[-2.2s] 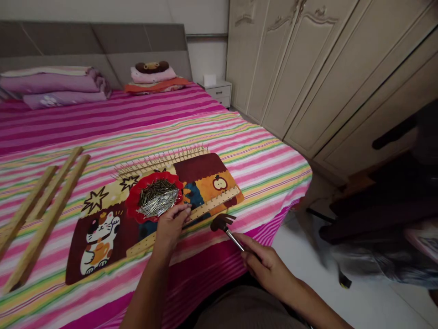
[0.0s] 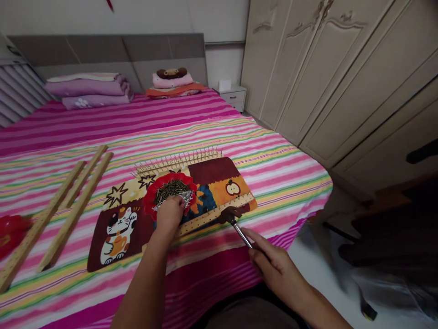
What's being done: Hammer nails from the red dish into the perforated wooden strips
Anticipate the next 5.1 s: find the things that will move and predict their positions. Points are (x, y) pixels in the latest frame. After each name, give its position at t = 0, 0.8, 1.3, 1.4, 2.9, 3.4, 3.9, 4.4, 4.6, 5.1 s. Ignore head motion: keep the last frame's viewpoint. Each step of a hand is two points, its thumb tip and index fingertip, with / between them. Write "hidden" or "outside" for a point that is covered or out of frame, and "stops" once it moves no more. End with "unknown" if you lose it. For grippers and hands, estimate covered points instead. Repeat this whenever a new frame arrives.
claw hammer with metal shaft: (246, 240) (247, 241) (250, 241) (250, 242) (233, 234) (245, 239) (245, 241) stops
metal nail: hidden (184, 206) (199, 214) (200, 214) (203, 216) hidden hidden hidden hidden hidden
metal nail: hidden hidden hidden hidden hidden hidden (173, 200) (189, 215) (194, 215) (192, 215)
left hand: (182, 204)/(184, 206) (185, 208)/(184, 203) (203, 215)/(200, 212) (202, 213)/(199, 211) (200, 216)/(201, 214) (181, 205)/(183, 207) (176, 201)/(175, 198) (189, 217)/(189, 211) (196, 216)/(194, 212) (192, 215)/(192, 211)
right hand: (252, 249)/(239, 230) (253, 249)/(241, 230) (255, 248)/(243, 230) (255, 249)/(243, 230) (239, 243)/(225, 221) (251, 248)/(237, 229) (250, 249)/(237, 230) stops

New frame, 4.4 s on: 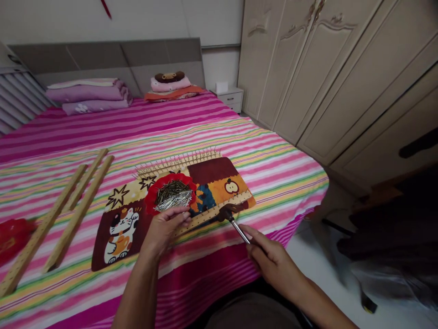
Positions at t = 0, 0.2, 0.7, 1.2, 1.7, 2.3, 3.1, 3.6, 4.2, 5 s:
claw hammer with metal shaft: (244, 238) (245, 237) (244, 238) (242, 238) (240, 237) (213, 222) (241, 234) (240, 236) (240, 240) (240, 242)
left hand: (189, 214)/(189, 209) (196, 214)/(194, 210) (192, 213)/(192, 209) (193, 214)/(194, 210) (193, 214)/(193, 210) (196, 217)/(198, 217) (175, 204)/(177, 206) (172, 201)/(170, 202) (166, 236)/(167, 239) (182, 226)/(182, 228)
right hand: (249, 245)/(237, 225) (250, 245)/(237, 225) (248, 246)/(236, 228) (245, 245)/(233, 227) (244, 244)/(233, 225) (219, 230)/(203, 211) (246, 243)/(233, 225) (245, 244)/(232, 226) (244, 247)/(232, 226) (244, 249)/(230, 230)

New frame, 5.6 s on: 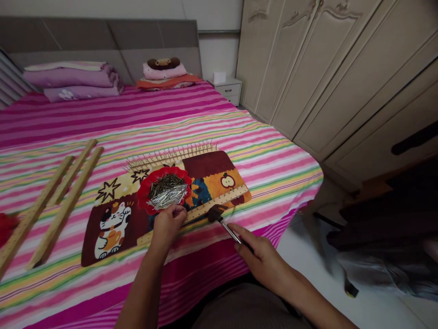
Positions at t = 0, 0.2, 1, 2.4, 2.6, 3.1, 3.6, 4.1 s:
claw hammer with metal shaft: (234, 236) (229, 235) (214, 224) (235, 233) (234, 234) (226, 234) (196, 229) (232, 234)
metal nail: hidden hidden hidden (169, 211) (173, 213) (180, 216) (177, 219) hidden
left hand: (184, 212)/(185, 214) (185, 214)/(185, 215) (185, 215)/(186, 214) (171, 212)/(169, 209) (175, 213)/(174, 212) (180, 217)/(180, 216) (179, 218)/(180, 218) (165, 205)/(168, 203)
right hand: (236, 243)/(224, 224) (232, 241)/(219, 222) (220, 233)/(205, 213) (237, 240)/(226, 221) (237, 242)/(226, 222) (229, 242)/(215, 222) (202, 234)/(183, 216) (236, 241)/(224, 223)

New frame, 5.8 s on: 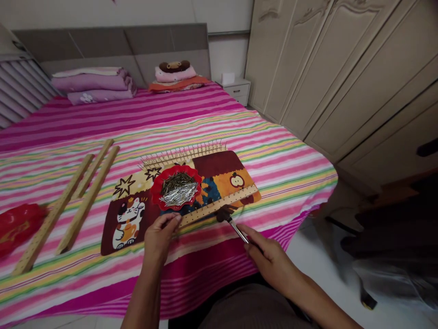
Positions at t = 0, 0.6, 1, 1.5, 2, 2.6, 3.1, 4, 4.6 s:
claw hammer with metal shaft: (242, 236) (242, 237) (223, 230) (208, 228) (242, 232) (240, 234) (239, 235) (212, 231) (216, 231)
metal nail: hidden hidden hidden hidden hidden (169, 198) (177, 218) stops
right hand: (247, 243)/(233, 224) (246, 245)/(233, 225) (228, 237)/(212, 219) (215, 234)/(196, 216) (248, 238)/(233, 221) (246, 240)/(232, 221) (244, 242)/(231, 223) (219, 238)/(202, 219) (222, 239)/(206, 219)

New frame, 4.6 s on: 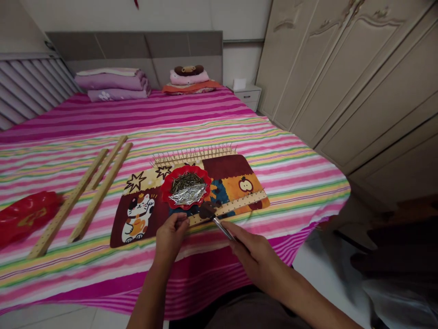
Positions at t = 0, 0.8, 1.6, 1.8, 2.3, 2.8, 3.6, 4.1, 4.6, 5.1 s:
claw hammer with metal shaft: (227, 233) (251, 238) (247, 244) (247, 244) (246, 246) (235, 242) (232, 232) (244, 239) (247, 239) (250, 242)
metal nail: hidden hidden (172, 211) (175, 218) (179, 219) (181, 221) hidden hidden hidden hidden
left hand: (187, 219)/(186, 217) (180, 198)/(182, 200) (174, 216)/(172, 209) (177, 221)/(175, 217) (182, 218)/(177, 217) (182, 221)/(181, 221) (171, 231)/(166, 221) (172, 226)/(173, 219) (184, 200)/(182, 203) (176, 203)/(170, 207)
right hand: (233, 241)/(218, 220) (256, 246)/(243, 228) (253, 252)/(239, 232) (251, 253)/(237, 233) (249, 253)/(236, 233) (237, 248)/(223, 229) (239, 243)/(225, 222) (250, 249)/(236, 229) (253, 249)/(240, 228) (256, 250)/(241, 229)

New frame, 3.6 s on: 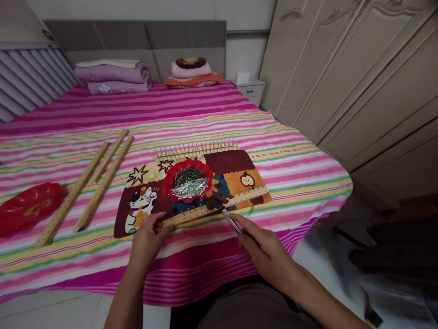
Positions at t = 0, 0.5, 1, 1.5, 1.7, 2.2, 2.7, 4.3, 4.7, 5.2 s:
claw hammer with metal shaft: (235, 225) (245, 232) (249, 232) (252, 235) (248, 235) (246, 236) (217, 221) (246, 230) (240, 235) (238, 236)
metal nail: hidden hidden hidden (175, 195) (173, 209) (182, 207) (183, 209) hidden hidden hidden
left hand: (174, 223)/(169, 214) (175, 219)/(175, 212) (186, 194)/(185, 197) (178, 197)/(173, 200) (176, 207)/(171, 207) (184, 207)/(180, 206) (184, 208)/(183, 209) unknown
right hand: (241, 235)/(228, 215) (252, 241)/(238, 222) (255, 241)/(241, 221) (257, 243)/(243, 222) (254, 244)/(240, 223) (252, 246)/(238, 225) (224, 229)/(208, 209) (251, 236)/(238, 217) (244, 242)/(232, 222) (242, 244)/(230, 223)

